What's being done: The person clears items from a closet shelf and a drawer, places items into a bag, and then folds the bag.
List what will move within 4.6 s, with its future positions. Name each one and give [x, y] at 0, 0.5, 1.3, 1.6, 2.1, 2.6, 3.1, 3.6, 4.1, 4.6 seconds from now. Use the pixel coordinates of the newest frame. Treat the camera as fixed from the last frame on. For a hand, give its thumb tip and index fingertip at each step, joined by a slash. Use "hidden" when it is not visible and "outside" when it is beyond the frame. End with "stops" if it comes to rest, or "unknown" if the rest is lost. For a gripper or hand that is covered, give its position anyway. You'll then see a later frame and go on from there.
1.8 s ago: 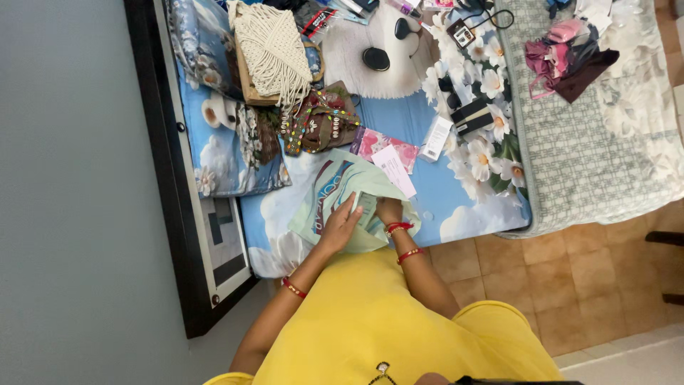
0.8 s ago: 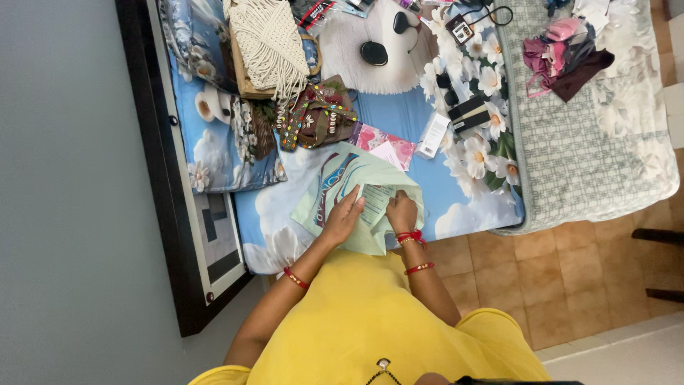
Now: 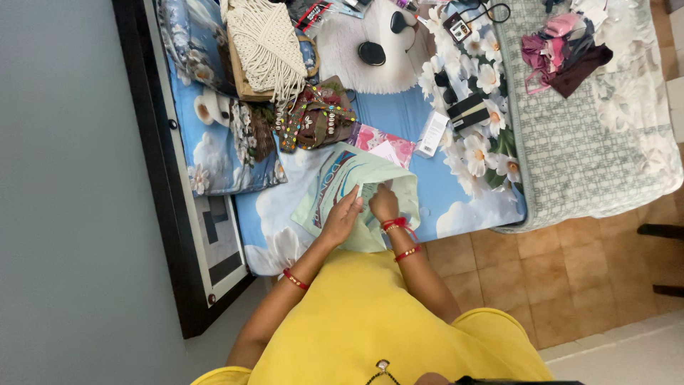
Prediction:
light green printed plastic bag: [349, 195] [350, 204] [331, 214] [323, 223] [311, 210] [318, 204] [326, 205] [324, 216] [320, 221] [323, 223]
pale pink paper envelope: [387, 155] [387, 155] [387, 155] [400, 181] [387, 184] [443, 176] [378, 207] hidden hidden hidden
left hand: [360, 201]/[357, 185] [337, 197]/[343, 188] [296, 197]/[311, 193] [295, 215]/[304, 200] [341, 214]/[344, 218] [360, 201]/[359, 199] [319, 200]/[330, 217] [291, 213]/[310, 230] [298, 211]/[315, 216] [296, 211]/[312, 212]
right hand: [372, 195]/[377, 188] [358, 189]/[360, 176] [381, 219]/[361, 210] [403, 172]/[406, 173] [371, 197]/[374, 193] [410, 199]/[407, 185] [355, 211]/[347, 206] [300, 223]/[308, 204] [294, 235]/[292, 228] [294, 247]/[295, 244]

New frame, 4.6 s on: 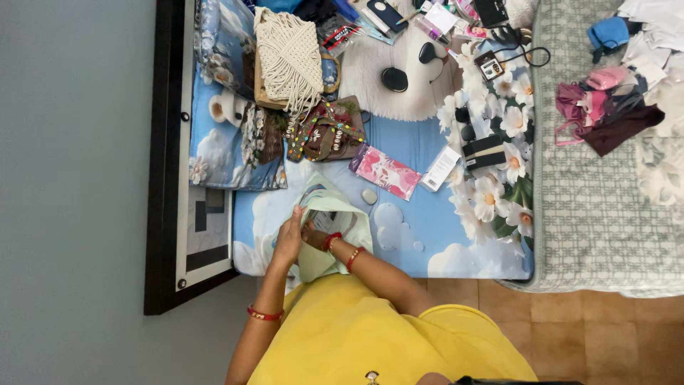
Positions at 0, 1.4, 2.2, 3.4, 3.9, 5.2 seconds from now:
light green printed plastic bag: [324, 225] [291, 264] [302, 262] [337, 266] [343, 235] [327, 257]
left hand: [294, 209]/[312, 212] [315, 248]/[323, 246] [322, 272]/[338, 271] [280, 265]/[285, 255] [294, 233]/[284, 241] [290, 259]/[285, 261]
right hand: [293, 244]/[296, 240] [288, 262]/[285, 244] [365, 235]/[364, 229] [384, 269]/[378, 264] [384, 247]/[383, 252] [375, 272]/[376, 270]

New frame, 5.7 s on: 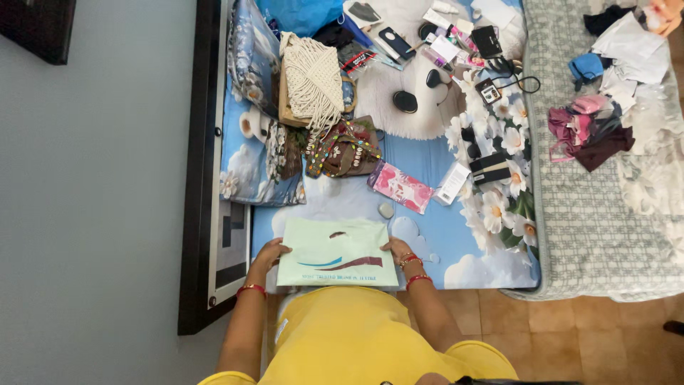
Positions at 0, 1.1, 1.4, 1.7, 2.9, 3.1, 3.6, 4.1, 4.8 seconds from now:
light green printed plastic bag: [337, 252] [309, 244] [316, 257] [334, 270] [585, 374] outside outside outside outside
left hand: [295, 247]/[292, 238] [273, 209]/[276, 207] [277, 214]/[279, 210] [294, 211]/[298, 206] [561, 354]/[563, 338] outside/[614, 372] outside outside outside
right hand: [376, 246]/[371, 238] [365, 221]/[359, 221] [370, 243]/[364, 239] [393, 261]/[387, 254] [650, 376]/[618, 369] outside outside outside outside

